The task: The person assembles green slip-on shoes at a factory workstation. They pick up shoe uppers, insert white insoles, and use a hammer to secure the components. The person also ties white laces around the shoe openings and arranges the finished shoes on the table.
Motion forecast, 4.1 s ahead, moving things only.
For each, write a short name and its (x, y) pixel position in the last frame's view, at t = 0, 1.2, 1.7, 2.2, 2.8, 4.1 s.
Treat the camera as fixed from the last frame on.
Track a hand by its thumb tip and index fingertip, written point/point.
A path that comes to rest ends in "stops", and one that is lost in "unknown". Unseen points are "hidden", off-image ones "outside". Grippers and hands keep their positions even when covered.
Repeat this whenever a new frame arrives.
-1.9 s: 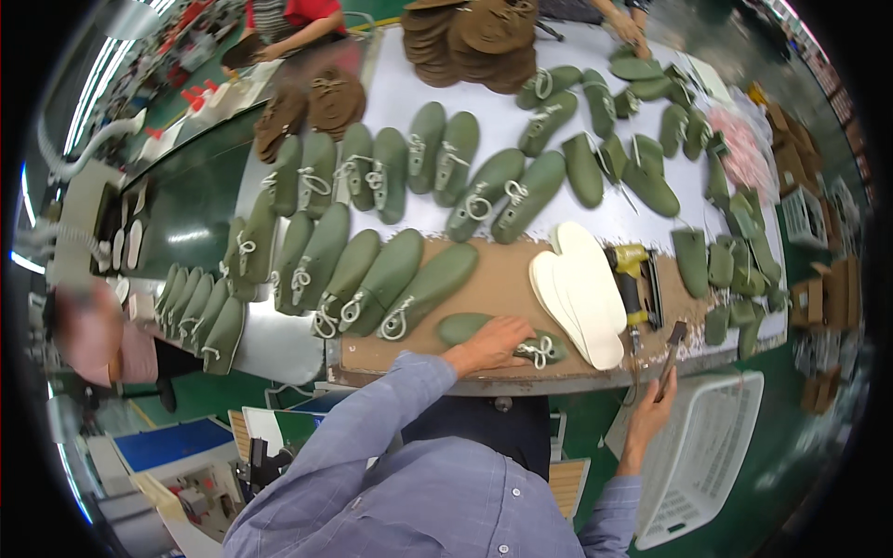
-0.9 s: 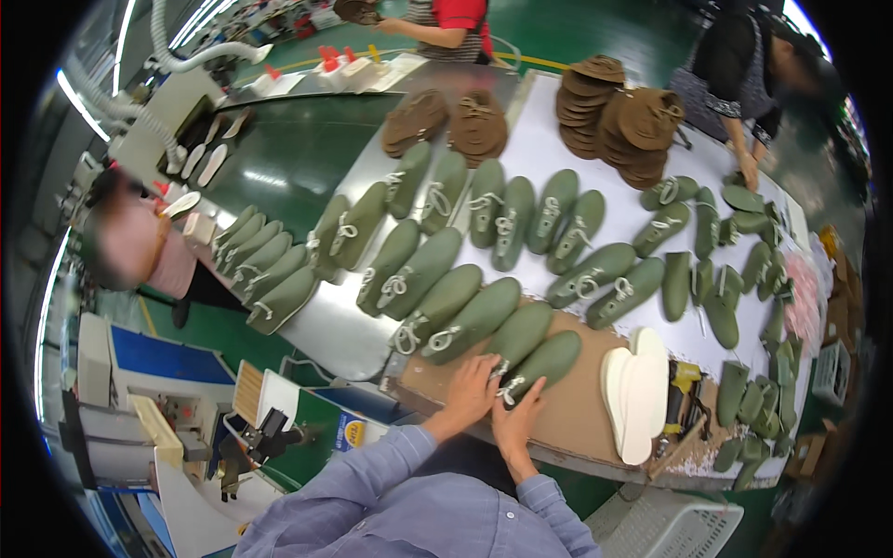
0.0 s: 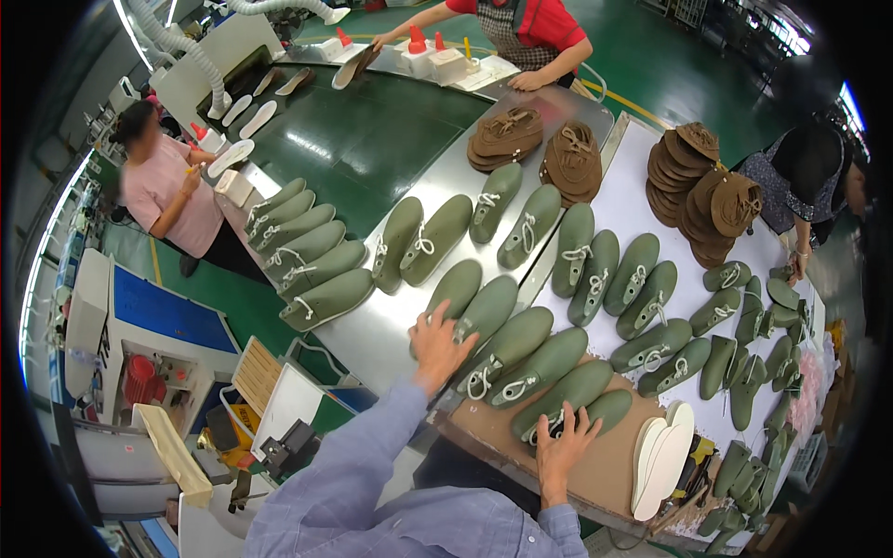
green shoe last with white lace: (481, 319) (466, 337) stops
green shoe last with white lace: (446, 303) (434, 323) stops
green shoe last with white lace: (437, 239) (415, 282) (401, 311) (404, 301) stops
green shoe last with white lace: (396, 244) (380, 275) (368, 301) stops
green shoe last with white lace: (328, 300) (328, 300) (328, 300) (312, 310) (310, 311) (311, 288)
left hand: (474, 339)/(457, 325) (400, 310)/(385, 307) (385, 342)/(372, 339) (291, 324)/(275, 311) (345, 297)/(338, 277) (373, 295)/(357, 275)

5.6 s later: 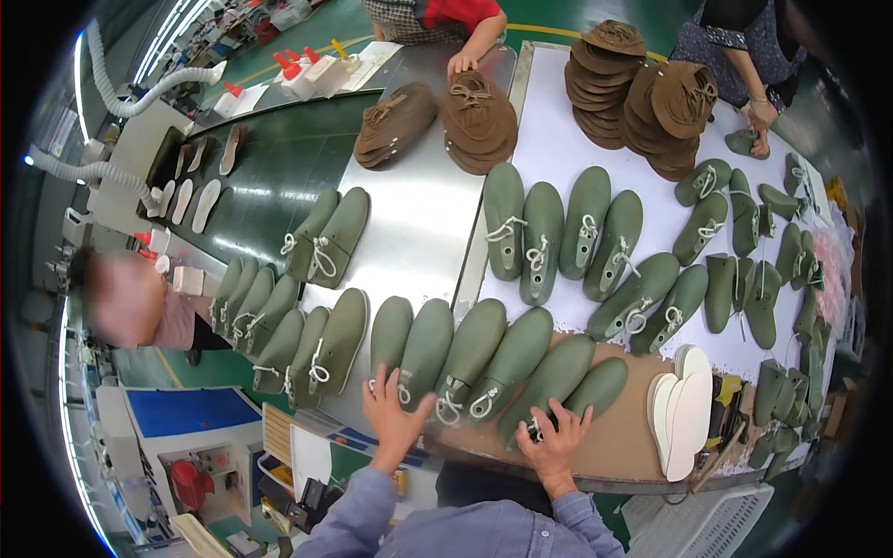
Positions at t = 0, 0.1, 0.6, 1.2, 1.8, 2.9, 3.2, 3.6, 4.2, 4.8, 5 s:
green shoe last with white lace: (589, 395) (589, 395) (589, 395) (589, 395) (589, 395) (581, 403) (531, 403) (502, 401) (499, 394) (479, 373) (479, 373)
green shoe last with white lace: (550, 386) (550, 386) (550, 386) (550, 386) (550, 386) (538, 392) (487, 405) (462, 389) (457, 389) (433, 386) (433, 386)
green shoe last with white lace: (512, 361) (512, 361) (512, 361) (512, 361) (512, 361) (422, 349) (436, 337) (434, 333) (395, 359) stops
green shoe last with white lace: (472, 357) (472, 357) (472, 357) (472, 357) (472, 357) (403, 402) (395, 363) (388, 344) (360, 370) stops
green shoe last with white lace: (426, 352) (423, 342) (456, 221) stops
green shoe last with white lace: (388, 345) (386, 338) (420, 214) stops
green shoe last with white lace: (339, 237) (339, 237) (337, 233) (377, 239) stops
green shoe last with white lace: (311, 234) (311, 234) (311, 234) (295, 228) (345, 213) (351, 226) stops
left hand: (414, 381)/(388, 363) (421, 379)/(398, 364) (363, 233)/(337, 218) (296, 248)/(275, 243) (342, 250)/(330, 242) (381, 372)/(395, 370) (392, 338)/(404, 327) (440, 319)/(419, 297) (460, 412)/(443, 382) (581, 393)/(581, 350) (664, 344)/(652, 305)
right hand: (525, 426)/(534, 413) (525, 425)/(534, 413) (530, 428)/(538, 415) (531, 434)/(540, 420) (529, 433)/(537, 420) (523, 423)/(531, 410) (478, 444)/(480, 432) (431, 433)/(434, 424) (508, 413)/(522, 392) (552, 431)/(552, 415) (601, 477)/(606, 464)

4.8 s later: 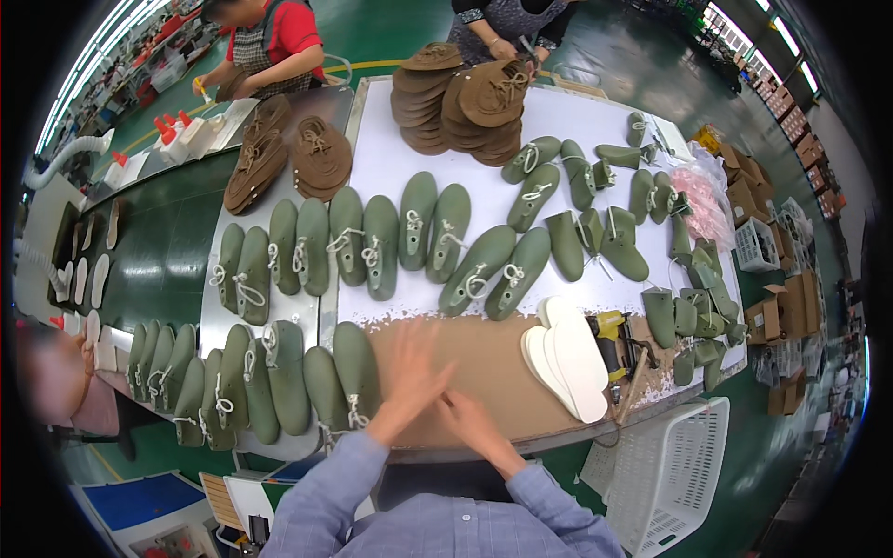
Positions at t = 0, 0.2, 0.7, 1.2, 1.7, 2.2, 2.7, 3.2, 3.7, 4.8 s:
green shoe last with white lace: (477, 269) (477, 269) (456, 302) (423, 390) hidden hidden hidden (401, 395) stops
green shoe last with white lace: (518, 273) (518, 273) (488, 313) (445, 378) (437, 386) stops
green shoe last with white lace: (533, 197) (533, 197) (533, 197) (533, 197) (522, 194) (505, 248) (503, 242) (537, 277) (495, 350) (478, 384)
green shoe last with white lace: (530, 159) (530, 159) (530, 159) (530, 159) (530, 154) (496, 202) (486, 198) (493, 194) stops
green shoe last with white lace: (578, 174) (578, 174) (578, 174) (578, 174) (578, 174) (578, 174) (571, 175) (547, 173) (514, 235) (514, 235)
green two-piece shoe last: (567, 246) (567, 246) (567, 246) (567, 246) (567, 246) (567, 246) (567, 246) (567, 246) (572, 236) (599, 271)
left hand: (453, 363)/(436, 324) (523, 303)/(500, 273) (471, 349)/(454, 335) (472, 350)/(452, 322) (545, 190)/(531, 162) (519, 248)/(500, 225) (517, 240)/(495, 220) (540, 305)/(532, 279) (504, 377)/(487, 347) (483, 398)/(471, 379)
right hand: (438, 404)/(435, 391) (508, 436)/(509, 424) (564, 410)/(584, 386) (544, 407)/(558, 381) (542, 413)/(558, 389) (597, 267)/(613, 249) (564, 183)/(570, 163) (534, 177)/(543, 161) (550, 241)/(560, 227) (585, 235)/(593, 229)

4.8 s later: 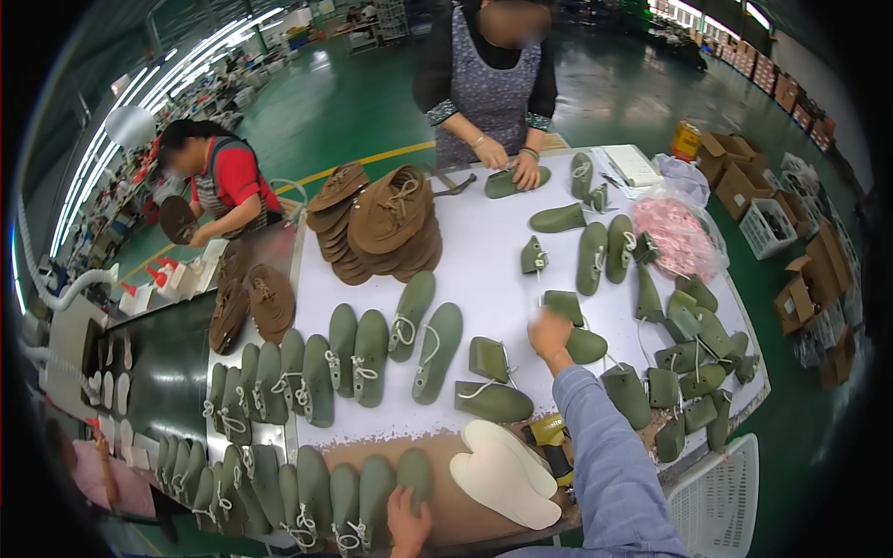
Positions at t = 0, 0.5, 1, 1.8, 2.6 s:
green two-piece shoe last: (575, 338) (548, 388) (558, 541) (498, 501) (505, 499)
stack of white insoles: (504, 474) (504, 474) (542, 441) (562, 432) (562, 432)
left hand: (424, 504)/(411, 489) (463, 509)/(444, 482) (541, 478)/(528, 457) (470, 513)/(472, 511) (522, 545)/(536, 523)
right hand: (529, 325)/(540, 315) (583, 365)/(567, 388) outside (531, 520)/(536, 517) (561, 548)/(557, 543)

